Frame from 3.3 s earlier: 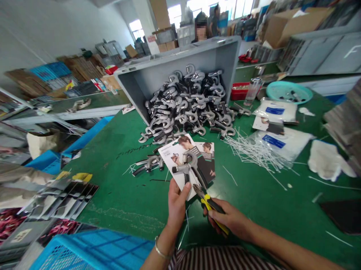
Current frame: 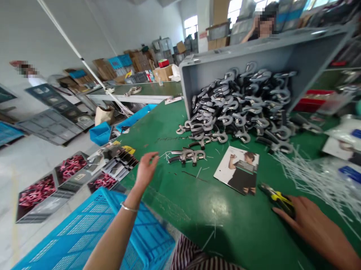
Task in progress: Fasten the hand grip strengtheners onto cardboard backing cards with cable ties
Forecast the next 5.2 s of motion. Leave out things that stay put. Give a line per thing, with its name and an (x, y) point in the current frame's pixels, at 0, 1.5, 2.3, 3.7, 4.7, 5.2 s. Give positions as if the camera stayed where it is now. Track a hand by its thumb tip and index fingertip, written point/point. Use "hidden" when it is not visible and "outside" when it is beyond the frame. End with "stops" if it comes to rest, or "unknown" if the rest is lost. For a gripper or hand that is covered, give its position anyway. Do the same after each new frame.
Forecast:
yellow and black cutting pliers: (278, 200) (298, 205) stops
printed cardboard backing card: (239, 170) (239, 170) (239, 170) (228, 191) (225, 183) (229, 193)
white cable tie: hidden (278, 177) (260, 177) (254, 175) (238, 172) (237, 182)
left hand: (156, 157)/(156, 154) (245, 182)/(249, 179) (249, 188)/(247, 192) (223, 192)/(221, 189) unknown
right hand: (276, 209)/(281, 201) (284, 177)/(284, 181) (261, 182)/(256, 184) (244, 180)/(242, 181) (231, 178)/(232, 181) (238, 183)/(236, 184)

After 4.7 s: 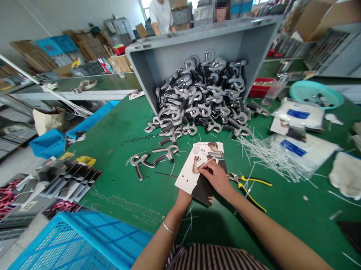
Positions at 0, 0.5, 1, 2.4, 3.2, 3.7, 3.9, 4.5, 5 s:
printed cardboard backing card: (197, 175) (206, 182) (205, 186) (201, 186) (209, 178) (217, 184) (215, 184) (211, 182) (214, 184)
white cable tie: (206, 163) (206, 173) (204, 174) hidden hidden hidden hidden hidden hidden
white cable tie: hidden hidden hidden hidden (241, 167) (219, 173) (218, 174) (207, 159) (199, 165)
right hand: (201, 170)/(202, 173) (207, 174)/(206, 175) (206, 176)/(205, 176) (201, 182)/(203, 184) (244, 170)/(248, 175) (227, 173)/(227, 177) (224, 174)/(224, 178) (215, 167)/(218, 169) (207, 167)/(207, 170)

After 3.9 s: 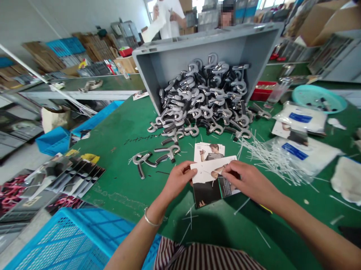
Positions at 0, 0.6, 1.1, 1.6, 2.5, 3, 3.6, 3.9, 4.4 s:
printed cardboard backing card: (214, 181) (210, 180) (215, 185) (220, 194) (223, 192) (217, 194) (215, 196) (214, 199) (206, 179)
white cable tie: (218, 173) (207, 158) (200, 165) (203, 174) (205, 173) (204, 173) (203, 179) (202, 177) hidden
left hand: (198, 170)/(199, 167) (197, 168)/(201, 162) (197, 166)/(201, 167) (200, 182)/(198, 181) (198, 183)/(203, 183) (200, 183)/(205, 183) (194, 178)/(195, 173) (201, 179)/(198, 177) (200, 182)/(201, 187)
right hand: (223, 173)/(223, 177) (215, 167)/(218, 168) (207, 167)/(207, 169) (210, 174)/(208, 174) (209, 170)/(209, 172) (208, 171)/(206, 173) (203, 183)/(203, 180) (205, 180)/(206, 180) (167, 150)/(164, 150)

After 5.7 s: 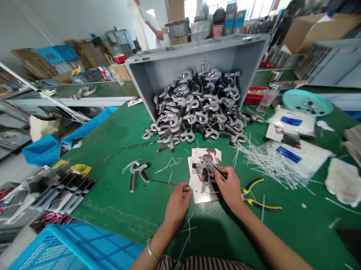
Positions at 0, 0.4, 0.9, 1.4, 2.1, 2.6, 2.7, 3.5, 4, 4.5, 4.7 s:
printed cardboard backing card: (206, 180) (206, 180) (206, 180) (206, 180) (206, 180) (206, 180) (206, 180) (207, 183) (207, 188) (211, 189) (214, 185)
grey and black hand grip strengthener: (206, 169) (202, 165) (204, 179) (205, 180) (205, 181) (205, 181) (205, 181) (204, 178) (204, 179) (206, 181) (208, 180)
left hand: (190, 191)/(189, 184) (194, 167)/(193, 160) (195, 170)/(199, 164) (207, 176)/(210, 174) (205, 175)/(207, 175) (205, 177)/(207, 176) (206, 178)/(208, 177) (212, 199)/(210, 196) (196, 198)/(198, 196) (205, 197)/(207, 195) (206, 196)/(207, 190)
right hand: (216, 171)/(218, 172) (213, 168)/(215, 169) (214, 188)/(211, 184) (210, 185)/(207, 186) (207, 182)/(208, 185) (206, 182)/(208, 185) (206, 180)/(208, 183) (210, 176)/(208, 173) (208, 196)/(209, 199) (209, 193)/(209, 194) (213, 193)/(214, 195)

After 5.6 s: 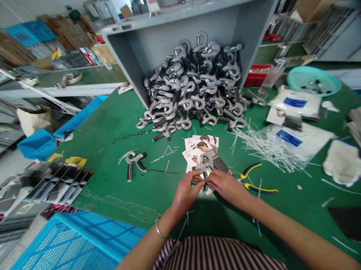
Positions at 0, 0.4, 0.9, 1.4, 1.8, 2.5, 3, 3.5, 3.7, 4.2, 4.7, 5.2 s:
printed cardboard backing card: (211, 173) (211, 173) (213, 172) (213, 173) (213, 173) (213, 173) (212, 174) (211, 175) (211, 175) (209, 175) (207, 169) (203, 178)
grey and black hand grip strengthener: (206, 167) (206, 167) (207, 167) (207, 167) (207, 167) (207, 167) (207, 167) (206, 167) (206, 167) (206, 167) (207, 165) (201, 171)
left hand: (204, 182)/(202, 174) (203, 182)/(204, 181) (206, 183)/(206, 179) (206, 184)/(207, 179) (204, 183)/(205, 177) (204, 182)/(207, 177) (206, 184)/(200, 174) (203, 183)/(201, 177) (199, 183)/(200, 182) (203, 186)/(201, 179) (199, 180)/(195, 172) (197, 179)/(191, 170)
right hand: (208, 181)/(207, 184) (212, 179)/(210, 181) (213, 180)/(212, 182) (210, 182)/(210, 183) (213, 181)/(212, 182) (209, 183)/(208, 183) (208, 183)/(207, 183) (205, 183)/(204, 184) (205, 183)/(207, 184) (205, 182)/(205, 183) (212, 177)/(211, 180) (238, 194)/(233, 170)

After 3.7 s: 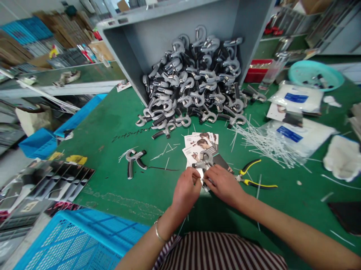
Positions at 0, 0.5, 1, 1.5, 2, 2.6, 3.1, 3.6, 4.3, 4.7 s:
yellow and black cutting pliers: (248, 175) (248, 175) (248, 175) (244, 178) (246, 163) (231, 187) (223, 177) (211, 193) (205, 194) (224, 194)
printed cardboard backing card: (210, 171) (209, 171) (206, 165) (203, 174) (194, 165) (205, 166) (201, 170) (193, 151) (196, 157) (123, 156)
grey and black hand grip strengthener: (205, 164) (205, 163) (206, 162) (200, 168) (194, 165) (203, 171) (202, 169) (191, 147) (191, 154) (121, 155)
left hand: (198, 180)/(199, 178) (202, 182)/(200, 175) (198, 176)/(194, 168) (196, 175)/(191, 166) (190, 170)/(185, 164) (198, 180)/(197, 169) (195, 172)/(192, 167) (188, 158)/(186, 153) (187, 164)/(185, 159) (119, 163)/(120, 162)
right hand: (204, 180)/(206, 180) (205, 178)/(205, 179) (211, 173)/(210, 176) (237, 189)/(232, 166) (244, 171)/(245, 172) (231, 192)/(225, 189) (224, 183)/(226, 185) (215, 197)/(202, 199) (205, 192)/(201, 204) (218, 201)/(222, 205)

